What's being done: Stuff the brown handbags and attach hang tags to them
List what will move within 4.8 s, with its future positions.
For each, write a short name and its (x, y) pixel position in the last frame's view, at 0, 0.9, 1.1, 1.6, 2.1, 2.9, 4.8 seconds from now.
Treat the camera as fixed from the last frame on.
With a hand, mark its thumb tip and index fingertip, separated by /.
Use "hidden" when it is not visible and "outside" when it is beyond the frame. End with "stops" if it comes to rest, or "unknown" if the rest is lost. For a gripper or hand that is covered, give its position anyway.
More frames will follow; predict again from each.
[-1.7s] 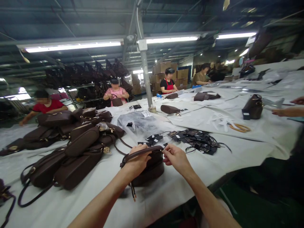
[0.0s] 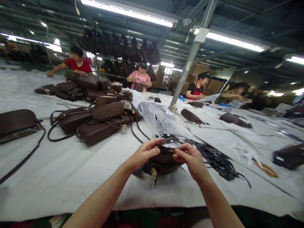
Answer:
brown handbag: (162, 161) (164, 161) (164, 161) (162, 164) (163, 162) (167, 159) (220, 113)
left hand: (162, 152)/(165, 141) (152, 149)/(154, 150) (150, 152)/(152, 155) (151, 155)/(150, 156) (149, 159)/(152, 157) (152, 164)/(154, 155) unknown
right hand: (175, 149)/(179, 151) (170, 149)/(176, 151) (170, 150)/(175, 151) (158, 151)/(164, 152) (161, 152)/(166, 153) (155, 156)/(162, 157) (239, 116)/(238, 120)

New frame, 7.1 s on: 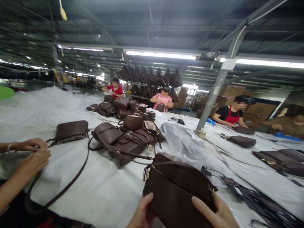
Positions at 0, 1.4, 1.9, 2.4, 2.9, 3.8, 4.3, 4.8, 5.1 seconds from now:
brown handbag: (180, 193) (174, 195) (174, 195) (179, 196) (186, 200) stops
black hang tag with string: hidden hidden hidden hidden (245, 224) (245, 211) (247, 200) (249, 186) (252, 189)
left hand: (152, 193)/(157, 189) (154, 190)/(159, 170) unknown
right hand: (196, 197)/(192, 185) (245, 215)/(234, 206) (225, 176)/(228, 180) outside outside outside outside outside outside

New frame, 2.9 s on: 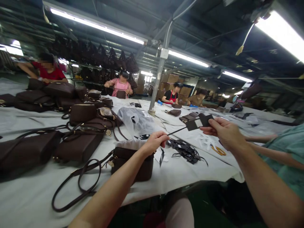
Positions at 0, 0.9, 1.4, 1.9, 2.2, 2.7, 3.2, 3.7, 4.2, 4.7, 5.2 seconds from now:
black hang tag with string: (196, 123) (208, 136) (214, 141) (209, 149) (210, 145) (217, 137) (188, 142) (157, 148) (124, 153) (132, 149) (135, 151)
black hang tag with string: (161, 158) (168, 152) (169, 146) (171, 138) (172, 139) hidden hidden hidden hidden hidden hidden
left hand: (168, 137)/(169, 141) (176, 137)/(179, 135) (176, 136)/(177, 136) (174, 129)/(175, 130) (176, 132)/(178, 128) (188, 143)/(186, 146) (133, 205)/(136, 207) (101, 184)/(100, 183) (106, 163)/(112, 163) (108, 159)/(115, 156) (111, 155)/(115, 154)
right hand: (203, 121)/(206, 125) (212, 137)/(218, 140) (215, 143)/(219, 146) (211, 148)/(214, 149) (215, 146)/(220, 147) (224, 138)/(230, 142) (134, 198)/(130, 173) (100, 186)/(105, 192) (108, 145)/(112, 148) (113, 145)/(119, 147) (113, 147)/(118, 149)

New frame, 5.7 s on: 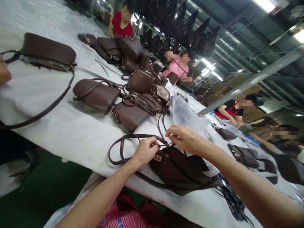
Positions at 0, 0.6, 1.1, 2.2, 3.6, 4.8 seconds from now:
brown handbag: (181, 171) (180, 172) (179, 171) (179, 172) (175, 169) (173, 169)
black hang tag with string: (205, 166) (197, 163) (193, 159) hidden (166, 126) hidden
left hand: (158, 146)/(159, 149) (159, 137)/(159, 141) (162, 140)/(160, 140) (160, 142)/(156, 143) (154, 134)/(151, 134) (136, 141)/(136, 140)
right hand: (170, 138)/(165, 140) (162, 140)/(161, 143) (164, 140)/(163, 143) (165, 136)/(163, 140) (165, 128)/(164, 131) (172, 143)/(169, 135)

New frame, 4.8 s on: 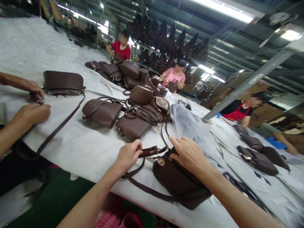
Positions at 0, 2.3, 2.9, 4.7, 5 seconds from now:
brown handbag: (181, 181) (221, 215) (219, 204) (203, 190) (201, 189)
black hang tag with string: hidden (173, 216) (175, 196) (166, 181) (164, 180)
left hand: (139, 152)/(139, 152) (207, 131)/(205, 128) (229, 123)/(232, 121) (245, 127)/(229, 131) (235, 145)/(225, 139)
right hand: (174, 152)/(171, 144) outside (248, 148)/(241, 123) (227, 137)/(227, 140) (232, 134)/(230, 139)

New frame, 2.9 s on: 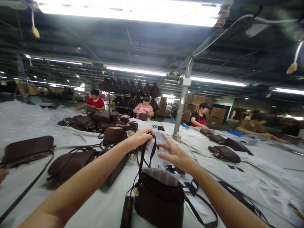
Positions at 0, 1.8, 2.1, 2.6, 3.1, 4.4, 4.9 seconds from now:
brown handbag: (159, 201) (156, 199) (156, 199) (158, 201) (157, 202) (160, 194) (161, 195)
black hang tag with string: (127, 212) (128, 206) (126, 207) (128, 209) (127, 208) (134, 202) (134, 203)
left hand: (151, 140)/(153, 138) (162, 139)/(160, 144) (163, 152)/(160, 150) (155, 141)/(158, 143) (144, 136)/(143, 139) (169, 166)/(177, 155) (168, 168)/(171, 163)
right hand: (161, 152)/(162, 137) (160, 148)/(164, 150) (163, 145)/(166, 149) (169, 159)/(162, 156) (173, 163)/(174, 169) (166, 153)/(163, 156) (172, 167)/(168, 146)

